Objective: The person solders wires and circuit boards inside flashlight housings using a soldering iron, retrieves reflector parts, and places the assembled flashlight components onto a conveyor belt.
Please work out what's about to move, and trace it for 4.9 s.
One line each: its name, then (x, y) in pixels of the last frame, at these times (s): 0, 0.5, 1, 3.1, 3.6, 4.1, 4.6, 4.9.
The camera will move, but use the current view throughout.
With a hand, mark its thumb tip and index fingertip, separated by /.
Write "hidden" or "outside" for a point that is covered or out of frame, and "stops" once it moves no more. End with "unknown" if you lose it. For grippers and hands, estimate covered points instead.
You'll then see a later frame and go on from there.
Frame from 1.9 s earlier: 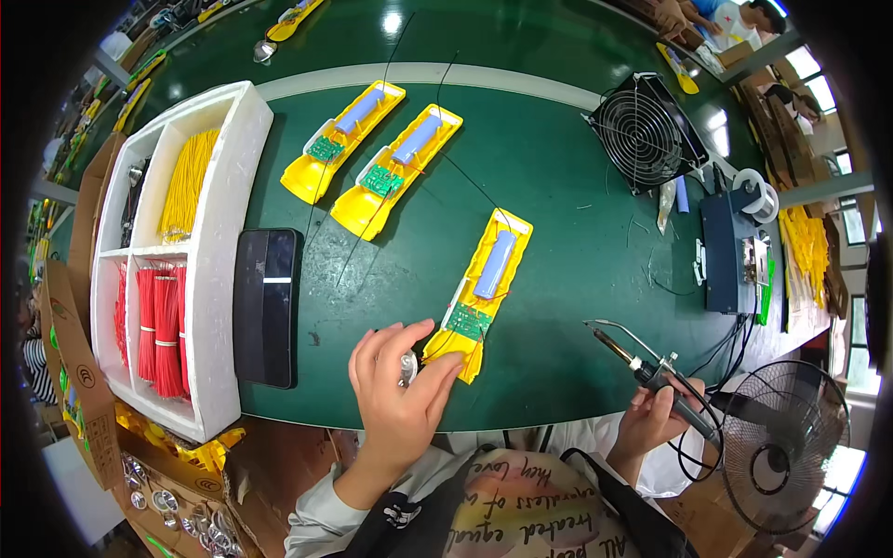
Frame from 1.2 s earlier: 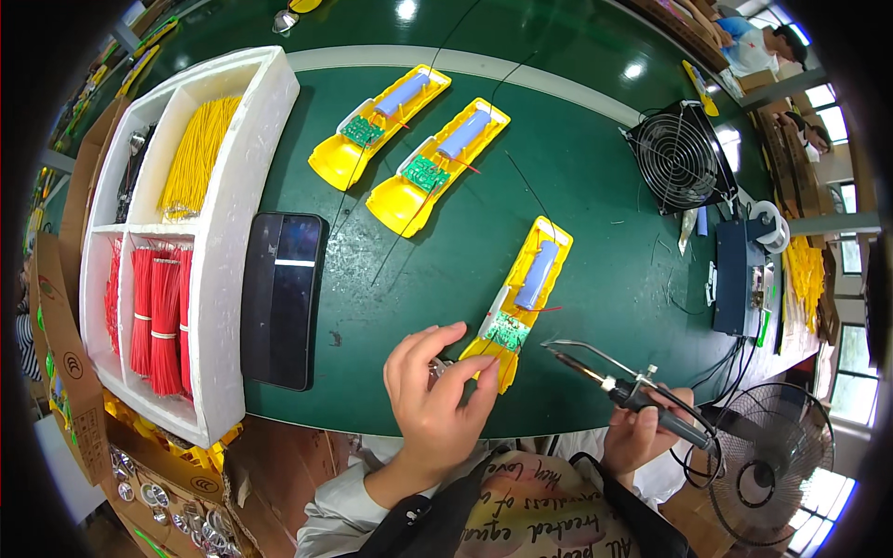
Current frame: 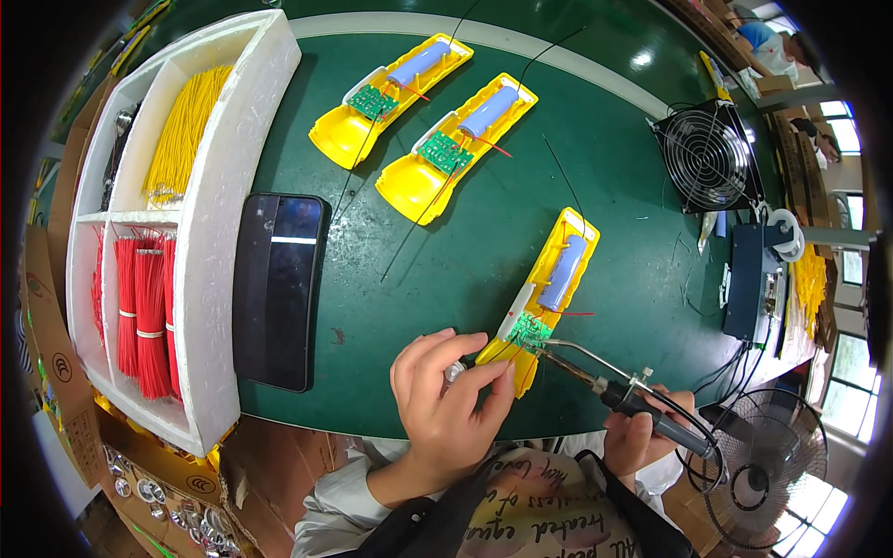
soldering iron: (631, 402) (653, 407) (671, 402) hidden (699, 303) (695, 314) (690, 338) (700, 358)
yellow flashlight housing with battery: (546, 303) (552, 308) (572, 322) outside stops
silver reflector with wires: (455, 372) (466, 381) (478, 390) outside stops
silver reflector with wires: hidden hidden hidden hidden hidden (164, 521) (390, 306) (425, 248)
left hand: (498, 370)/(496, 368) (495, 366)/(495, 360) (493, 366)/(478, 350) (214, 465)/(198, 466) (211, 472)/(196, 468) (170, 501)/(162, 502) (409, 305)/(373, 267) (260, 293)/(247, 259)
right hand: (642, 413)/(653, 394) (670, 419)/(672, 398) (684, 411)/(684, 401) (739, 332)/(727, 329) (720, 323)/(712, 325) (715, 328)/(703, 330) (707, 348)/(703, 340) (712, 366)/(710, 358)

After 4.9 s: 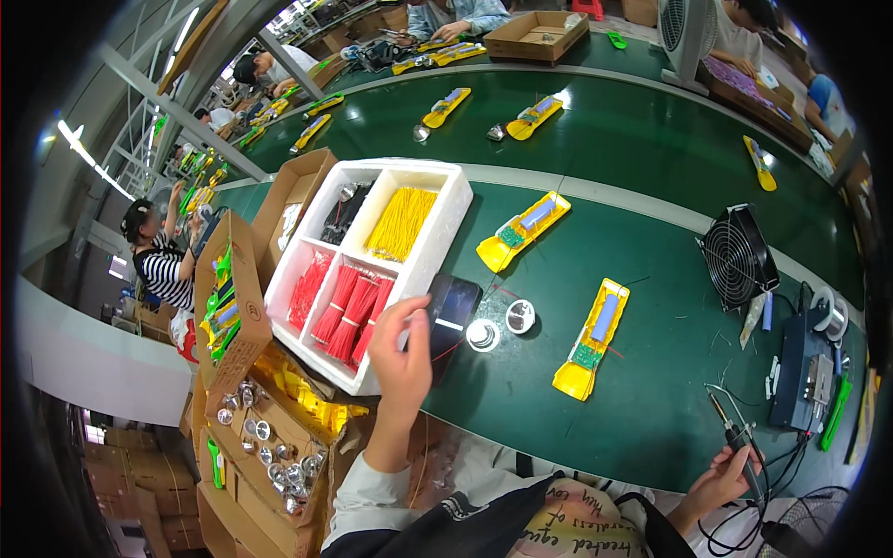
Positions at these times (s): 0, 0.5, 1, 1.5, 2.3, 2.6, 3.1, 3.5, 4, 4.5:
soldering iron: (737, 441) (735, 440) (738, 430) (732, 434) (710, 438) (705, 435) (693, 444) (646, 423) stops
silver reflector with wires: (520, 317) (528, 316) (518, 330) (516, 355) (512, 392) (505, 376) (534, 404) (552, 401) hidden hidden
left hand: (433, 317)/(431, 300) (514, 297)/(506, 289) (522, 321)/(519, 316) (549, 378)/(546, 373) (534, 393)/(536, 377) (528, 393)/(534, 384) (558, 394)/(555, 391) (568, 386)/(563, 384) stops
right hand: (746, 448)/(748, 442) (745, 449)/(747, 443) (745, 434)/(739, 440) (741, 438)/(737, 438) (720, 440)/(724, 440) (716, 438)/(721, 437) (703, 452)/(708, 446) (645, 432)/(666, 423) stops

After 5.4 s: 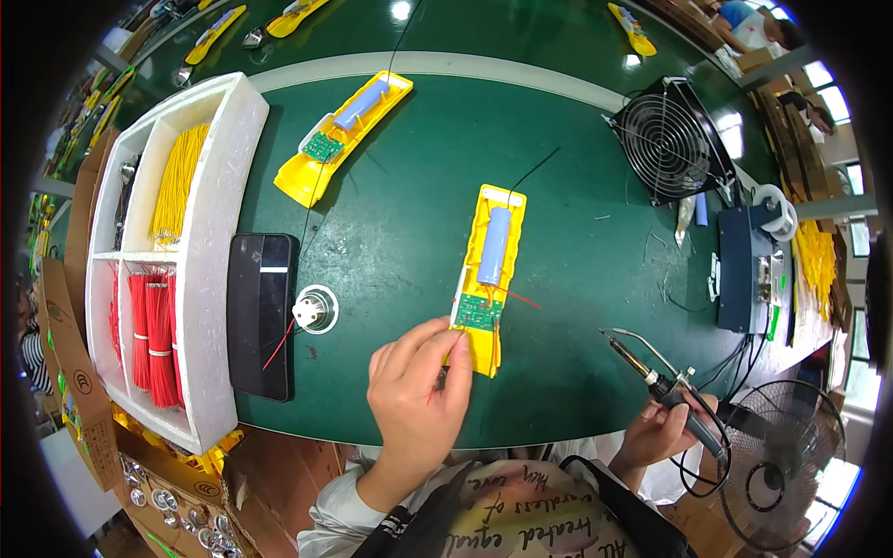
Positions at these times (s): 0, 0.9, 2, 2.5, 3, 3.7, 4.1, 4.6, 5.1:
soldering iron: (670, 395) (662, 406) (571, 407) (571, 407) (570, 407) (572, 412) (600, 419) (654, 418) (670, 364)
yellow flashlight housing with battery: (486, 279) (463, 312) (472, 302) (472, 302) (472, 302) (472, 302) (470, 303) (460, 307) (464, 96)
silver reflector with wires: (442, 374) (396, 414) hidden hidden hidden hidden hidden (409, 398) hidden
left hand: (454, 347)/(451, 337) (420, 396)/(417, 383) (446, 382)/(439, 383) (445, 380)/(439, 384) (445, 381)/(439, 385) (444, 381)/(438, 385) (447, 380)/(436, 378) (432, 375)/(414, 360) (462, 151)/(422, 114)
right hand: (681, 405)/(687, 397) (675, 416)/(680, 404) (575, 420)/(597, 399) (574, 423)/(599, 403) (572, 426)/(599, 402) (570, 436)/(605, 405) (604, 443)/(633, 411) (666, 431)/(671, 411) (679, 369)/(683, 364)

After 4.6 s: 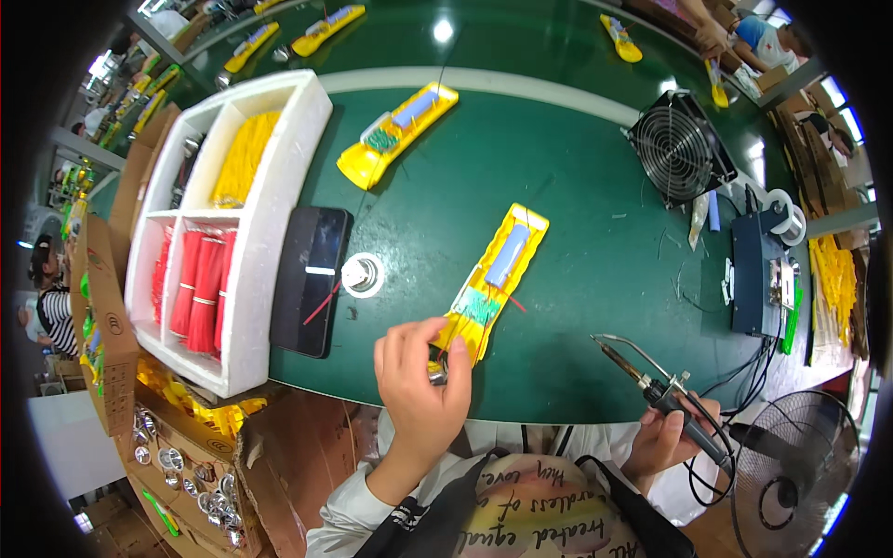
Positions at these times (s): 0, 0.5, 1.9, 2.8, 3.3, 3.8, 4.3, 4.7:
soldering iron: (667, 402) (685, 360) (717, 366) (688, 309) (691, 339) (688, 343) (677, 351) (676, 362)
yellow flashlight housing with battery: (491, 283) (506, 104) (470, 15) stops
yellow flashlight housing with battery: (621, 38) (621, 38) (540, 191) (483, 286) stops
silver reflector with wires: (437, 370) hidden (442, 33) stops
silver reflector with wires: (363, 275) (363, 275) (363, 275) (363, 275) (363, 275) (363, 275) (367, 283) (385, 316)
silver reflector with wires: hidden hidden hidden hidden hidden (281, 224) (330, 154) (330, 154)
bunch of silver reflectors: hidden hidden hidden hidden (202, 487) (324, 269) (365, 252) (365, 252)
left hand: (461, 345)/(446, 328) (498, 149)/(467, 118) (514, 265)/(498, 253) (241, 467)/(218, 454) (191, 480)/(175, 469) (318, 251)/(303, 206) (345, 310)/(338, 298) (370, 342)/(362, 337)
right hand: (679, 412)/(684, 398) (693, 365)/(698, 361) (736, 380)/(712, 388) (709, 329)/(702, 331) (701, 341)/(696, 342) (700, 350)/(699, 343) (687, 357)/(687, 350) (687, 362)/(690, 359)

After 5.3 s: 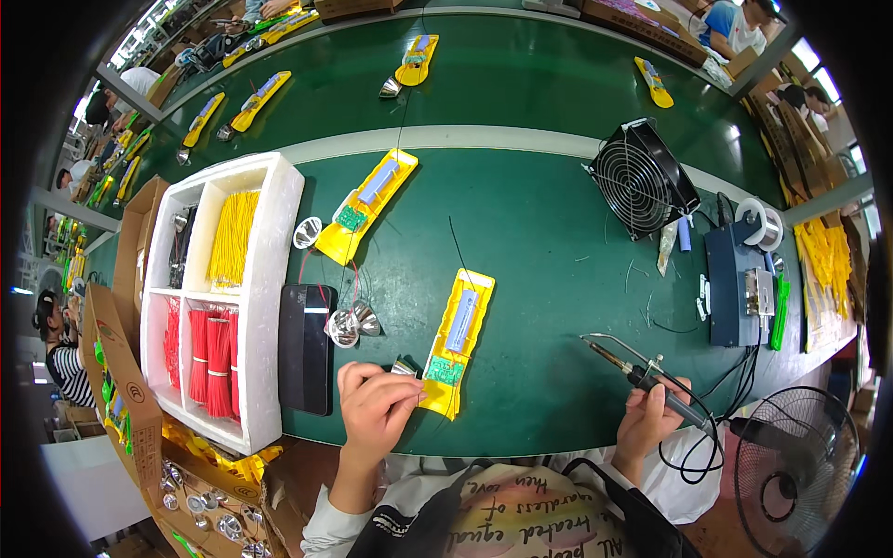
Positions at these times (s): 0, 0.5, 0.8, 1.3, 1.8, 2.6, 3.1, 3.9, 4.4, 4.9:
soldering iron: (650, 382) (630, 407) (571, 421) (545, 412) (547, 412) (547, 415) (548, 416) (585, 417) (622, 407) (620, 404)
silver reflector with wires: (405, 368) hidden hidden hidden hidden hidden hidden (423, 421) (418, 416) (393, 431)
left hand: (420, 393)/(415, 390) (429, 400)/(427, 399) (437, 401)/(433, 399) stops
right hand: (659, 384)/(663, 380) (646, 413)/(652, 401) (581, 431)/(594, 409) (552, 425)/(568, 405) (553, 424)/(570, 403) (550, 429)/(572, 410) (550, 430)/(574, 411) (590, 432)/(606, 410) (629, 410)/(636, 405) (629, 407)/(636, 400)

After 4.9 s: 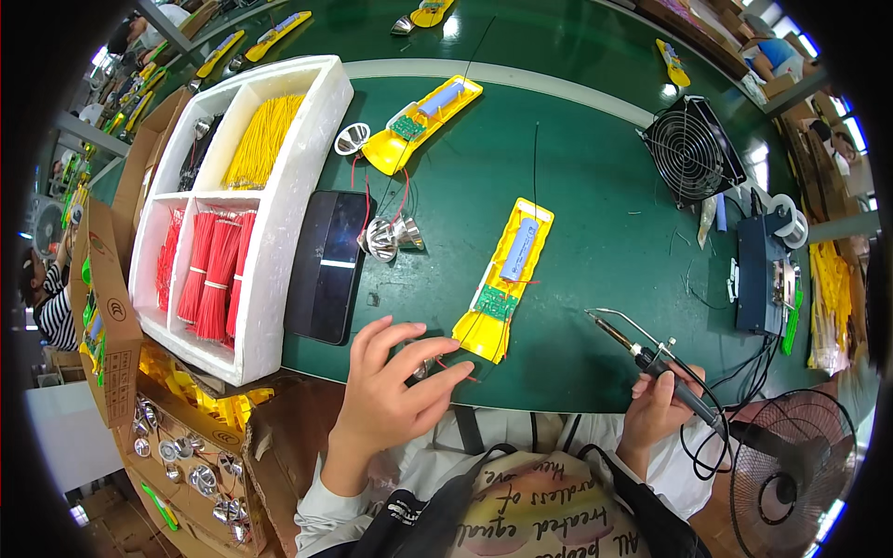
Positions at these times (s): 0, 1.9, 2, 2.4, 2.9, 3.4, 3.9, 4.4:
soldering iron: (659, 368) (604, 365) (603, 365) (607, 367) (602, 365) (602, 365) (602, 366) (619, 364)
left hand: (437, 380)/(462, 367) (490, 335)/(487, 338) unknown
right hand: (668, 371)/(674, 366) (609, 372)/(624, 357) (608, 372)/(624, 356) (608, 377)/(628, 359) (604, 373)/(625, 357) (605, 375)/(627, 359) (600, 376)/(627, 360) (620, 373)/(643, 359)

